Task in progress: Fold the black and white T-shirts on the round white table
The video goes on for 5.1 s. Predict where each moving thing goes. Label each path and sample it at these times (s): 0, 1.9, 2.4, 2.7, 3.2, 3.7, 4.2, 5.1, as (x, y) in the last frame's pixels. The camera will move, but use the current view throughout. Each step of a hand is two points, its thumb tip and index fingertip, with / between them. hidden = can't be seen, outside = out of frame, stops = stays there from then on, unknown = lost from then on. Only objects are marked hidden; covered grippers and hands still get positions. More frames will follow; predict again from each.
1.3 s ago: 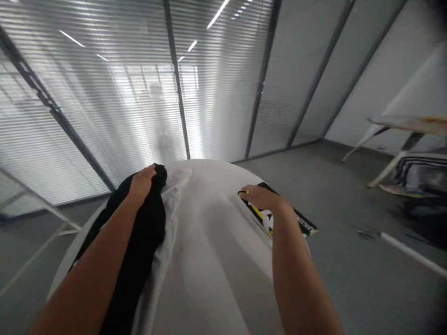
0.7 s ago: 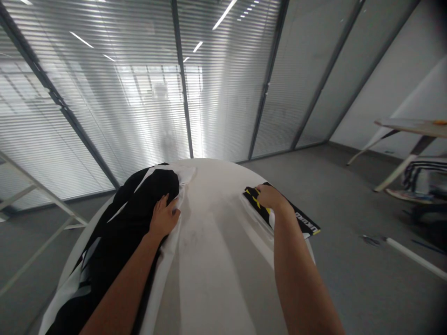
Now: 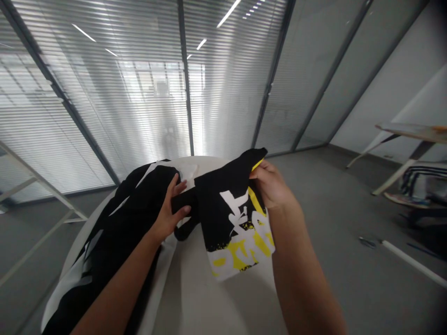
black T-shirt with yellow and white print: (230, 212) (55, 265) (97, 248) (114, 226) (127, 240) stops
white T-shirt: hidden (241, 209) (241, 209) (241, 209) (241, 209) (267, 209) (201, 195) (180, 205)
left hand: (190, 206)/(178, 177) (57, 247)/(66, 223) (131, 234)/(131, 225) (143, 229)/(143, 223) (142, 229)/(142, 223) (145, 229)/(143, 222) (147, 222)/(150, 215) (154, 212)/(162, 214)
right hand: (247, 177)/(245, 167) (175, 160)/(169, 169) (158, 204)/(153, 192) unknown

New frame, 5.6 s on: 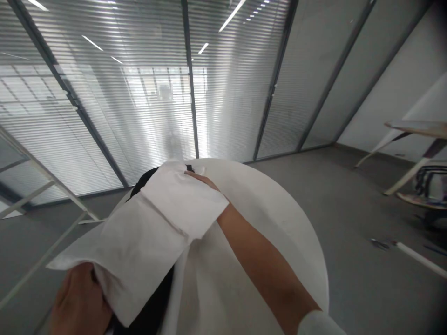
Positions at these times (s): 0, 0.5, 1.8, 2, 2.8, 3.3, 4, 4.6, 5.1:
white T-shirt: (147, 233) (147, 256) (157, 228) (157, 233) stops
right hand: (187, 175)/(185, 178) (189, 207)/(183, 203) (188, 198)/(184, 200) (204, 211)/(197, 212) (249, 257)/(246, 230) (248, 262)/(246, 235) unknown

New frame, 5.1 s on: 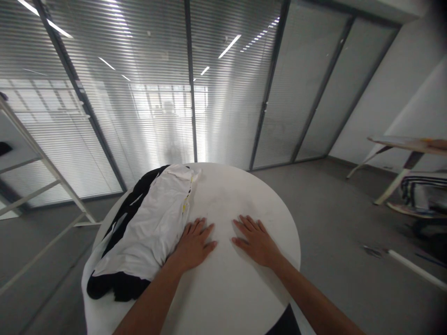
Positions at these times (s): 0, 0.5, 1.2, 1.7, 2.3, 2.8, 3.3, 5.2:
white T-shirt: (155, 225) (155, 225) (150, 215) (179, 213) (200, 208) (196, 213) (197, 210) (208, 258)
left hand: (215, 243)/(214, 225) (214, 242)/(213, 227) (172, 209)/(173, 209) (189, 175)/(190, 176) (196, 213)/(193, 225) (201, 207)/(203, 205) (199, 214)/(199, 216) (164, 224)/(166, 223)
right hand: (235, 240)/(234, 221) (235, 239)/(234, 221) (236, 240)/(235, 222) (236, 229)/(230, 221) (226, 205)/(222, 208) (223, 223)/(225, 220) (215, 211)/(218, 222) (232, 208)/(234, 209)

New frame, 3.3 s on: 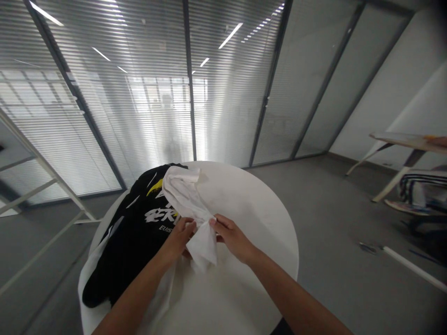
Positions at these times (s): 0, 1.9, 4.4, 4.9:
white T-shirt: (194, 212) (206, 257) (203, 239) (202, 237)
left hand: (195, 220)/(196, 222) (159, 232)/(162, 229) (162, 180)/(162, 184) (173, 196)/(169, 201)
right hand: (211, 220)/(215, 230) (230, 213)/(232, 213) (235, 194)/(238, 185) (237, 185)/(234, 184)

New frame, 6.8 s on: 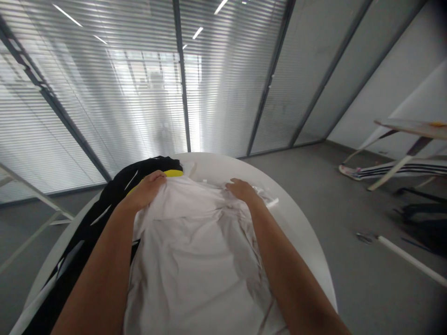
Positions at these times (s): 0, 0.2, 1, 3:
left hand: (167, 179)/(169, 183) (172, 187)/(171, 191) (166, 191)/(161, 189) (159, 186)/(155, 177)
right hand: (229, 190)/(227, 185) (228, 194)/(227, 189) (221, 187)/(215, 184) (221, 188)/(220, 182)

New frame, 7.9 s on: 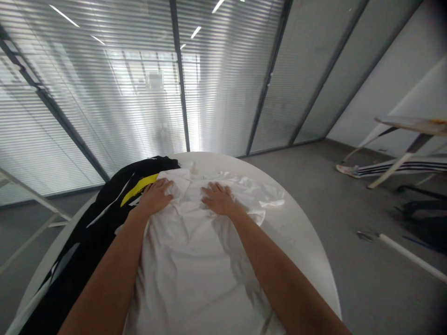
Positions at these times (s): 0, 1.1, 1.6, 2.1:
white T-shirt: (196, 249) (210, 250) stops
left hand: (171, 194)/(171, 182) (183, 199)/(185, 188) stops
right hand: (203, 199)/(202, 189) (267, 187)/(271, 182) (264, 184)/(267, 180) (259, 187)/(259, 183)

